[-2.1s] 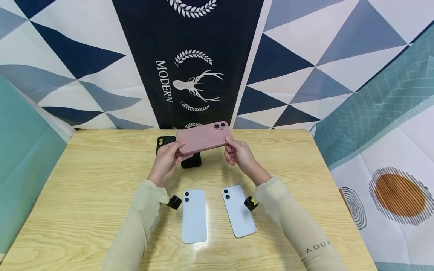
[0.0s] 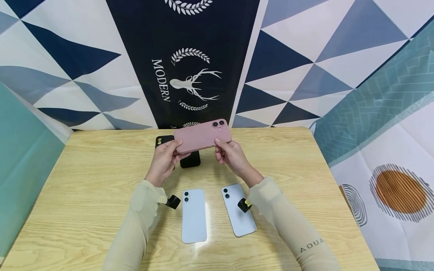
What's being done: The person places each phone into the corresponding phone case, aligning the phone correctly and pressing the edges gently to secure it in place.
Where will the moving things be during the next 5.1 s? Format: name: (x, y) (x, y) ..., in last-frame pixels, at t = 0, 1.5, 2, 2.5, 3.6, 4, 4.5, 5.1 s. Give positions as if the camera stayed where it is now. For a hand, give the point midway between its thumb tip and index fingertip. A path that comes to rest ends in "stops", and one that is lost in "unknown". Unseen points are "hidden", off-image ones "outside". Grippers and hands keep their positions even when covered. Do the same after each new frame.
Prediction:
phone in pink case: (203, 135) (207, 136) (211, 138) (213, 136) (214, 135) (212, 133) (209, 130) (208, 130)
left hand: (190, 140) (195, 141) (197, 142) (199, 148) (200, 147) (198, 147) (198, 145) (200, 148)
right hand: (224, 145) (217, 151) (206, 152) (207, 150) (207, 148) (210, 145) (216, 136) (219, 133)

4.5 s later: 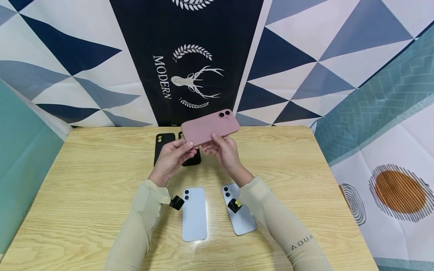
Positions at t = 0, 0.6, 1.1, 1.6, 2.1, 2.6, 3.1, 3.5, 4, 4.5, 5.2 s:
phone in pink case: (210, 128) (210, 128) (210, 132) (215, 135) (224, 139) (233, 144) (235, 147) (233, 148) (229, 147) stops
left hand: (199, 143) (201, 147) (206, 153) (204, 154) (178, 148) (157, 145) (151, 145) stops
right hand: (218, 135) (220, 132) (222, 135) (230, 136) (239, 137) (246, 137) (247, 141) (245, 142) (240, 142) (238, 142) (236, 143)

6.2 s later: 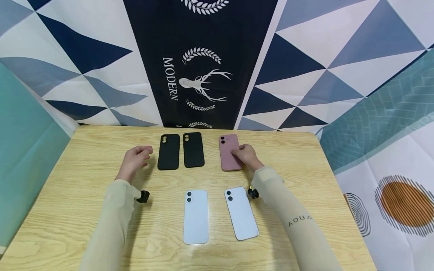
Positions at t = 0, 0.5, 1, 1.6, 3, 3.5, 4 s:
left hand: (158, 147) (160, 147) (161, 146) (160, 147) (165, 151) (169, 152) (174, 155)
right hand: (242, 151) (242, 153) (243, 152) (247, 154) (245, 184) (243, 190) (243, 197)

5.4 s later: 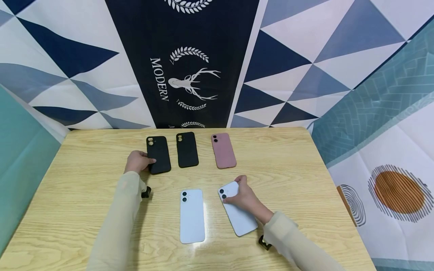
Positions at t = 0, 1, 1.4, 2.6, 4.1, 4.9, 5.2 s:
black phone case: (159, 154) (161, 151) (167, 150) (184, 152) (199, 156) (205, 159) (206, 161)
white phone: (237, 209) (232, 195) (230, 188) (227, 178) (221, 169) stops
left hand: (157, 157) (160, 155) (165, 154) (182, 155) (196, 159) (202, 161) (203, 163)
right hand: (237, 190) (240, 175) (239, 168) (235, 160) (229, 152) stops

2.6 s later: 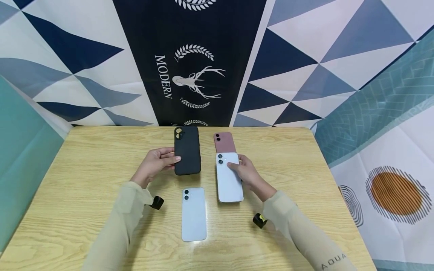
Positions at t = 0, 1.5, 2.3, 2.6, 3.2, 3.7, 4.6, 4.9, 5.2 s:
black phone case: (187, 151) (202, 155) (208, 158) (209, 160) (210, 162) (214, 162) stops
white phone: (229, 177) (224, 168) (225, 167) (226, 166) (227, 166) (228, 166) (216, 164) stops
left hand: (185, 153) (199, 158) (205, 160) (206, 162) (208, 165) (212, 166) stops
right hand: (238, 160) (232, 151) (231, 150) (232, 150) (233, 147) (233, 148) (227, 144) stops

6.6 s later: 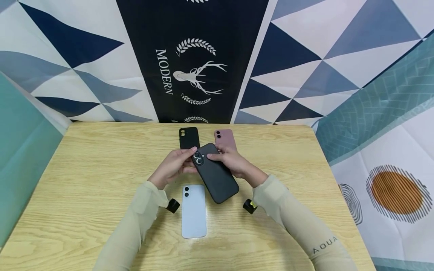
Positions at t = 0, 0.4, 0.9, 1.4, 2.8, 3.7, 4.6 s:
black phone case: (216, 173) (216, 174) (217, 174) (208, 159) (191, 138) (192, 137) (201, 138)
white phone: (216, 173) (216, 174) (217, 174) (208, 159) (191, 138) (192, 137) (201, 138)
left hand: (206, 153) (208, 157) (208, 157) (195, 147) (176, 139) (177, 141) (186, 140)
right hand: (215, 153) (212, 157) (211, 154) (221, 142) (224, 148) (218, 151) (209, 153)

